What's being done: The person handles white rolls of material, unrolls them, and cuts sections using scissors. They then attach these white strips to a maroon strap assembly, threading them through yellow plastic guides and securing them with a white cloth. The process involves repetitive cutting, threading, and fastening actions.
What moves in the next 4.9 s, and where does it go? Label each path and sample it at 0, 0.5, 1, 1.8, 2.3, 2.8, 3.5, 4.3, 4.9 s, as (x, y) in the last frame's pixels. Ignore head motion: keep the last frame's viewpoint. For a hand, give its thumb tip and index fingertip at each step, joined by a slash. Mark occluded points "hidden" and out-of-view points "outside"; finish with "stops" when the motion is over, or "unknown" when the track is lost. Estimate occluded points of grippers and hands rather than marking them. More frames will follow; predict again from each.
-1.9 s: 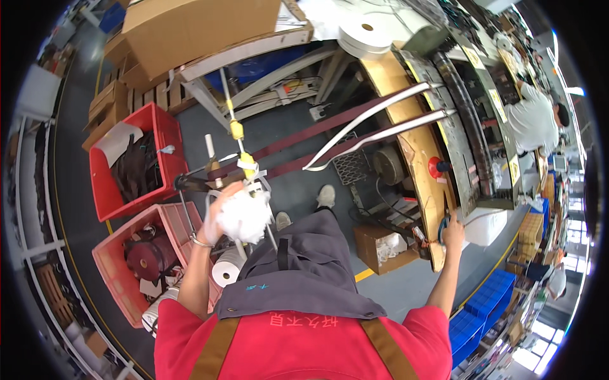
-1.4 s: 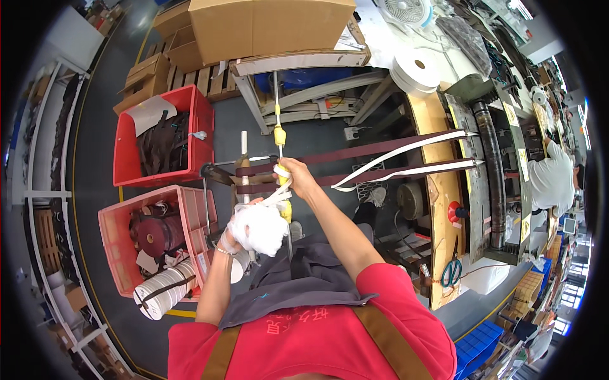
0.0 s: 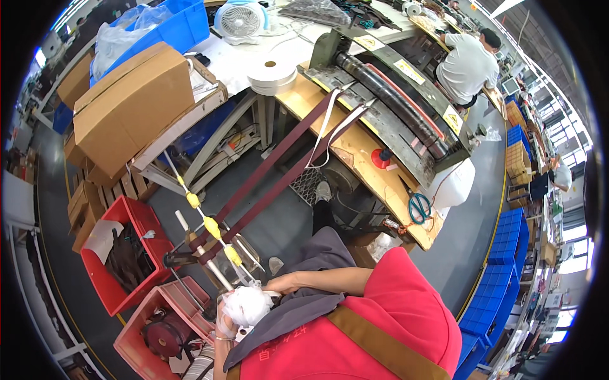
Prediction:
crumpled bundle of white strips: (247, 305) (254, 303) (270, 319) (426, 255) (409, 240) (400, 245) (380, 254) stops
left hand: (232, 302)/(239, 291) (242, 314)/(244, 294) (263, 324)/(268, 313) (401, 297)/(406, 284) (334, 303)/(332, 298) (315, 309)/(312, 304) (264, 326)/(260, 322) (197, 261)/(190, 252) (251, 123)/(254, 122)
right hand: (261, 296)/(261, 303) (267, 294)/(262, 301) (277, 311)/(275, 318) (438, 252)/(438, 247) (415, 244)/(421, 236) (357, 186)/(349, 173) (280, 184)/(282, 183) (273, 84)/(264, 69) (276, 93)/(263, 72)

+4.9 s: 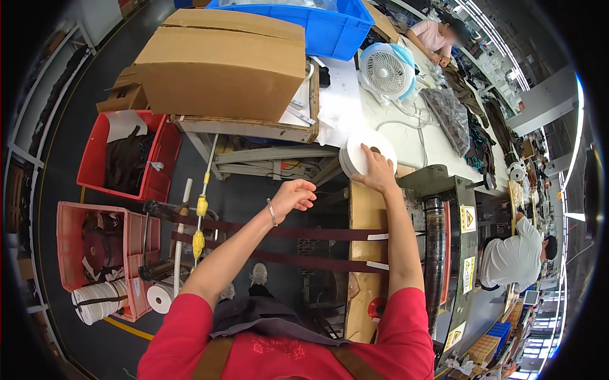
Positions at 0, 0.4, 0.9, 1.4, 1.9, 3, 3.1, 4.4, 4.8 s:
white tape roll: (367, 157) (375, 140) (261, 226) (155, 275) (130, 317) (200, 370) (202, 371) outside (206, 360)
white tape roll: (373, 153) (385, 139) (275, 231) (154, 284) (133, 331) outside outside outside (313, 352)
left hand: (310, 192)/(314, 190) (307, 181)/(314, 177) (244, 255)/(271, 218) (171, 326)/(170, 260) (161, 361)/(134, 301) outside/(190, 340) outside/(193, 340) outside/(210, 378) (171, 370)/(186, 342)
right hand: (357, 176)/(363, 146) (377, 166)/(394, 129) (284, 267)/(287, 228) (192, 311)/(180, 283) (168, 363)/(163, 322) outside/(225, 359) outside/(226, 359) outside (298, 363)/(311, 345)

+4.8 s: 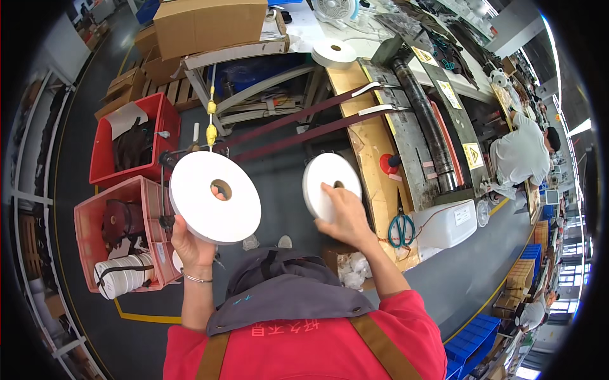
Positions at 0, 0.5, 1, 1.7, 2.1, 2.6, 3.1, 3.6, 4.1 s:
white tape roll: (216, 197) (258, 191) (266, 184) (251, 184) (238, 182) (215, 183) (206, 189) (230, 202) (213, 196)
white tape roll: (332, 187) (381, 192) (388, 197) stops
left hand: (176, 217)/(197, 189) (227, 201)/(246, 174) (272, 210)/(252, 165) (252, 199)/(232, 164) (225, 210)/(217, 164) (244, 201)/(203, 175) (250, 205)/(199, 185) (251, 223)/(215, 181) (250, 212)/(198, 185)
right hand: (323, 221)/(328, 183) (363, 210)/(372, 185) (330, 207)/(332, 196) (284, 225)/(277, 198) (281, 222)/(275, 202) (271, 214)/(266, 206) (257, 210)/(262, 210) (267, 218)/(269, 221) (265, 214)/(264, 210)

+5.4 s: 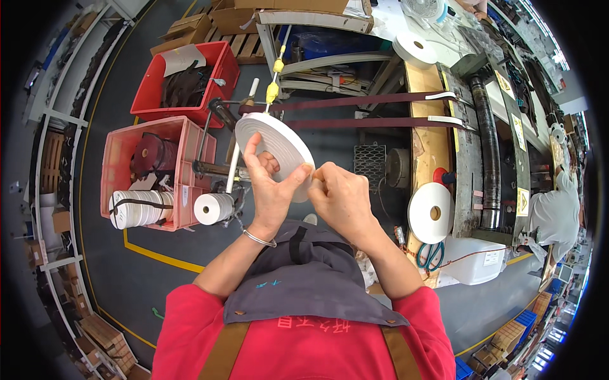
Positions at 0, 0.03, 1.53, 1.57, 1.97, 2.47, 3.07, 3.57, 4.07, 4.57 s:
white tape roll: (275, 156) (275, 156) (227, 157) (224, 154) (191, 140) (205, 141) (200, 152) (194, 140) (181, 120) (187, 143)
clear plastic film strip: hidden hidden (356, 187) (354, 192) (306, 206) hidden hidden hidden hidden hidden
left hand: (307, 169)/(260, 135) (307, 169)/(261, 135) (226, 180)/(214, 125) (228, 178)/(209, 125) (208, 158)/(184, 116) (218, 169)/(205, 117) (205, 171)/(211, 128) (186, 140)/(209, 121) (158, 104)/(186, 101) (179, 143)/(181, 127)
right hand: (318, 179)/(325, 182) (317, 179)/(324, 182) (502, 259)/(501, 259) (502, 263)/(501, 263) (450, 255)/(445, 252) (224, 168)/(231, 155) (209, 159)/(214, 157) (193, 164)/(188, 161) (293, 219)/(295, 202) (280, 203)/(282, 198)

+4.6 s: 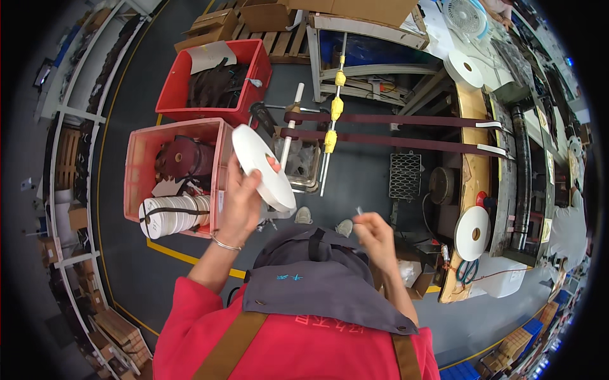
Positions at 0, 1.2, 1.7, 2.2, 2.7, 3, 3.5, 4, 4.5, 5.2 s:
white tape roll: (264, 168) (316, 196) (331, 142) (335, 99) (339, 90) stops
white tape roll: (473, 234) (473, 234) (473, 234) (473, 234) (473, 234) (472, 233) (483, 210) (457, 173) (431, 172) (424, 209)
left hand: (258, 170)/(250, 147) (304, 193)/(300, 180) (312, 139)/(309, 128) (315, 95)/(312, 85) (435, 189)/(447, 186) (452, 236)/(469, 241) (471, 225)/(475, 194) (458, 199)/(440, 153) (443, 190)/(414, 156) (422, 221)/(410, 175)
right hand: (355, 229)/(355, 223) (339, 206)/(335, 190) (356, 149)/(353, 135) (370, 119)/(376, 113) (406, 239)/(401, 242) (399, 262)/(397, 260) (456, 249)/(459, 246) (447, 217)/(451, 214) (430, 205)/(436, 209) (426, 228)/(429, 230)

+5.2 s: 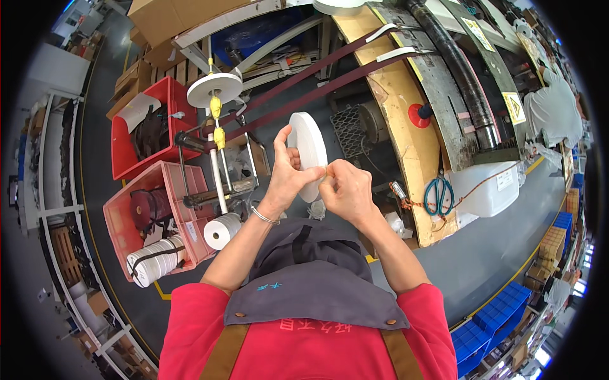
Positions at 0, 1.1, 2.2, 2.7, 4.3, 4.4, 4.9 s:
white tape roll: (307, 156) (211, 232) (271, 245) (265, 238) (268, 225) (271, 219) (272, 206)
left hand: (321, 169)/(291, 129) (241, 248)/(207, 205) (234, 224)/(257, 215) (267, 232)/(237, 222) (264, 231)/(258, 217) (271, 228)/(263, 211) (273, 217)/(263, 201)
right hand: (329, 174)/(334, 175) (249, 251)/(255, 249) (435, 296)/(433, 297) (435, 288)/(434, 291) (336, 214)/(336, 213) (326, 205)/(326, 205) (315, 193)/(316, 189)

